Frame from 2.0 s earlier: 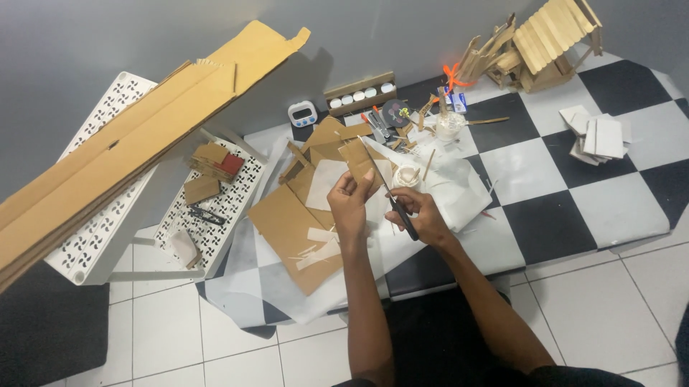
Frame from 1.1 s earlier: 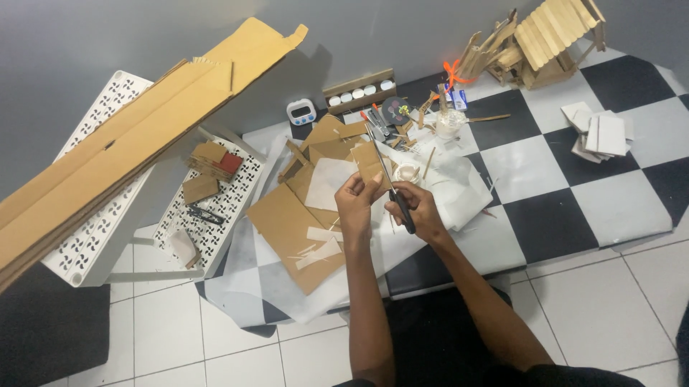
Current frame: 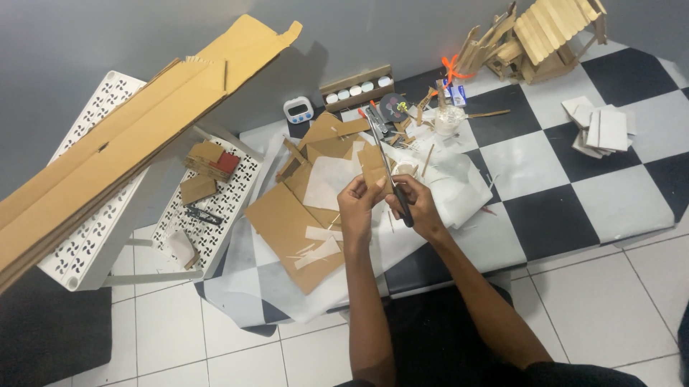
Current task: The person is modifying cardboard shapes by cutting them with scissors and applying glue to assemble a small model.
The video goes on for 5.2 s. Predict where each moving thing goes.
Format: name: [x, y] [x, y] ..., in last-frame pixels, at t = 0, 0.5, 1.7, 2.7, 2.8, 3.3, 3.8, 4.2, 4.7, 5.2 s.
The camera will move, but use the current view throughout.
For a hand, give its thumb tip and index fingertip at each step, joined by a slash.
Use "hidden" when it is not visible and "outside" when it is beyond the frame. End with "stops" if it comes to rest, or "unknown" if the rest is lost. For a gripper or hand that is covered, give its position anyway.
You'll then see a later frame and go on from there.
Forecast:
black-handled scissors: [392, 182] [392, 182] [385, 192] [381, 197] [380, 197] [375, 202] [378, 199] stops
small cardboard rectangle with white backing: [374, 169] [359, 172] [348, 171] [342, 178] [342, 178] [333, 183] [342, 182] [350, 180] [350, 180] [337, 168]
left hand: [383, 181]/[377, 172] [355, 182]/[350, 183] [346, 171]/[341, 168] [339, 184]/[333, 176] [337, 185]/[332, 176] [345, 177]/[333, 172] [360, 177]/[342, 173] [368, 176]/[349, 172] [365, 177]/[348, 174] [345, 175]/[344, 170]
right hand: [386, 197]/[386, 184] [388, 199]/[387, 185] [382, 213]/[380, 193] [380, 219]/[372, 199] [381, 219]/[372, 200] [375, 226]/[367, 204] [377, 224]/[370, 202] [380, 222]/[377, 199] [378, 223]/[377, 202] [387, 223]/[376, 199]

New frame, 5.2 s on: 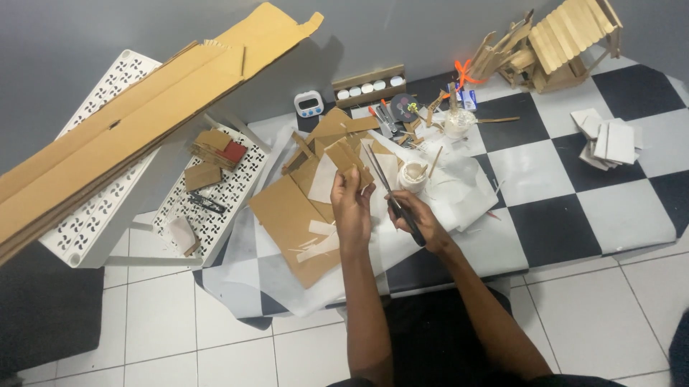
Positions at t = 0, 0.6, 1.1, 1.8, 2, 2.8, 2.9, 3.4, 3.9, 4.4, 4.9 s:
small cardboard rectangle with white backing: [348, 161] [351, 159] [354, 158] [354, 157] [354, 158] [372, 163] [372, 163] [369, 164] [375, 166] stops
left hand: [356, 169]/[355, 164] [363, 167]/[359, 164] [367, 165]/[364, 166] [367, 165]/[363, 162] [366, 165]/[363, 162] [382, 173]/[380, 171] [381, 173]/[379, 172] [380, 175]/[378, 170] [388, 175]/[388, 173] stops
right hand: [395, 220]/[385, 196] [396, 226]/[382, 203] [398, 225]/[384, 203] [394, 222]/[384, 202] [392, 224]/[385, 203] [396, 211]/[387, 190] [395, 210]/[386, 191] [391, 212]/[386, 190] [393, 209]/[387, 186] stops

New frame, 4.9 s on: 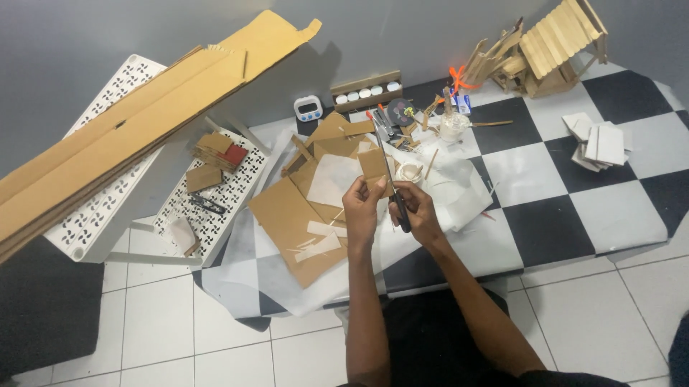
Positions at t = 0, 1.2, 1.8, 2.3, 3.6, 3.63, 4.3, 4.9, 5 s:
black-handled scissors: [392, 185] [378, 198] [382, 196] [386, 196] [392, 189] stops
small cardboard rectangle with white backing: [375, 170] [338, 180] [340, 178] [342, 175] [353, 157] stops
left hand: [388, 178]/[385, 177] [330, 179]/[326, 175] [352, 176]/[331, 173] [355, 171]/[333, 167] [362, 164]/[352, 155] [363, 164]/[352, 154] [358, 161]/[347, 150] stops
right hand: [391, 205]/[387, 186] [382, 220]/[374, 200] [385, 221]/[377, 198] [390, 219]/[382, 196] [400, 215]/[386, 194] [400, 215]/[386, 193] [396, 212]/[383, 191] stops

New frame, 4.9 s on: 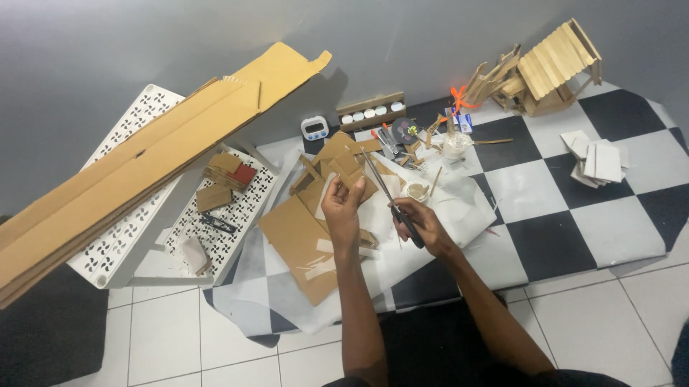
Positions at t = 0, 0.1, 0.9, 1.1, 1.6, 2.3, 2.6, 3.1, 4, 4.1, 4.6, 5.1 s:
black-handled scissors: [392, 202] [393, 203] [401, 208] [401, 207] [402, 203] [401, 202] [404, 200] [406, 206] [394, 227] stops
small cardboard rectangle with white backing: [353, 177] [352, 177] [364, 175] [365, 177] [376, 180] [376, 181] [385, 183] [385, 187] [370, 201] [376, 196] [381, 181] [378, 176]
left hand: [361, 182]/[351, 172] [361, 181]/[351, 172] [375, 182]/[365, 172] [374, 183]/[365, 173] [385, 187]/[377, 176] [386, 188]/[378, 178] [394, 192]/[386, 180] [395, 196]/[387, 182] [371, 203]/[370, 195] [375, 205]/[378, 196] [317, 208]/[324, 205] [320, 208]/[322, 203]
right hand: [399, 225]/[389, 206] [400, 227]/[388, 207] [403, 232]/[397, 212] [404, 232]/[398, 212] [405, 228]/[394, 209] [403, 227]/[396, 209] [404, 222]/[398, 205] [404, 220]/[399, 202] [397, 196]/[382, 205] [391, 193]/[385, 201] [400, 194]/[396, 195] [392, 192]/[388, 191]

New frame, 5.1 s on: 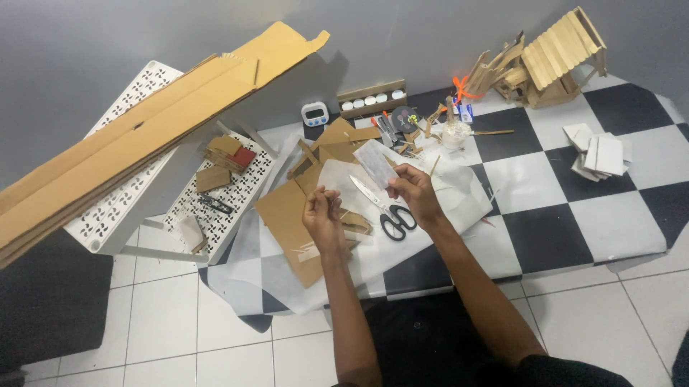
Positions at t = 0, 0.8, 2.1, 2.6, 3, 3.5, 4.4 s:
small cardboard rectangle with white backing: [377, 163] [319, 192] [339, 206] [344, 192] hidden hidden [340, 190]
white paper sheet with a notched edge: [347, 181] [353, 180] [328, 140] [364, 150] [363, 156] [342, 165] [379, 160]
left hand: [319, 193]/[322, 189] [317, 196]/[308, 197] [330, 201]/[331, 200] [342, 193]/[329, 187] [343, 193]/[335, 189] [342, 194]/[326, 194] [343, 185]/[343, 179]
right hand: [390, 179]/[387, 178] [359, 199]/[359, 202] [368, 143]/[363, 143] [378, 161]/[379, 167] [379, 168]/[381, 175] [379, 176]/[376, 179] [407, 166]/[410, 159]

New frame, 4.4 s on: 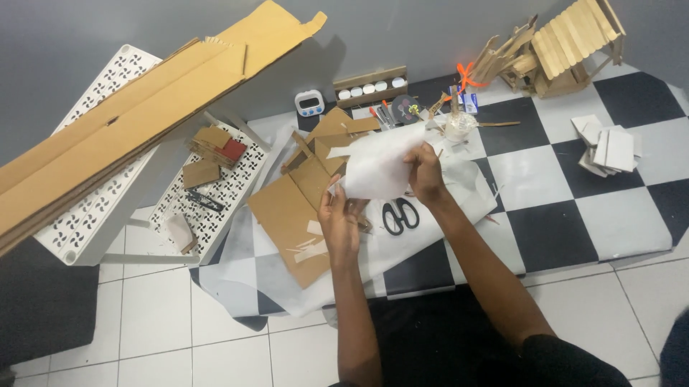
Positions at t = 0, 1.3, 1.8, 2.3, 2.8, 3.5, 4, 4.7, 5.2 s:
small cardboard rectangle with white backing: [337, 188] [364, 203] [357, 195] hidden hidden hidden hidden hidden hidden
white paper sheet with a notched edge: [381, 161] [389, 166] [383, 158] [376, 165] [355, 150] [380, 169] [381, 170] [388, 171] [377, 165]
left hand: [341, 183]/[340, 175] [371, 197]/[353, 179] [353, 190]/[347, 180] [360, 186]/[347, 170] [342, 170]/[324, 155] [363, 187]/[328, 167] [364, 188]/[356, 174] [372, 196]/[360, 174] [374, 198]/[354, 166]
right hand: [408, 160]/[412, 152] [410, 159]/[408, 154] [412, 148]/[413, 140] [403, 159]/[400, 151] [415, 164]/[414, 171] [381, 202]/[381, 210] [383, 202]/[382, 205] [388, 204]/[386, 202] [380, 197]/[378, 201]

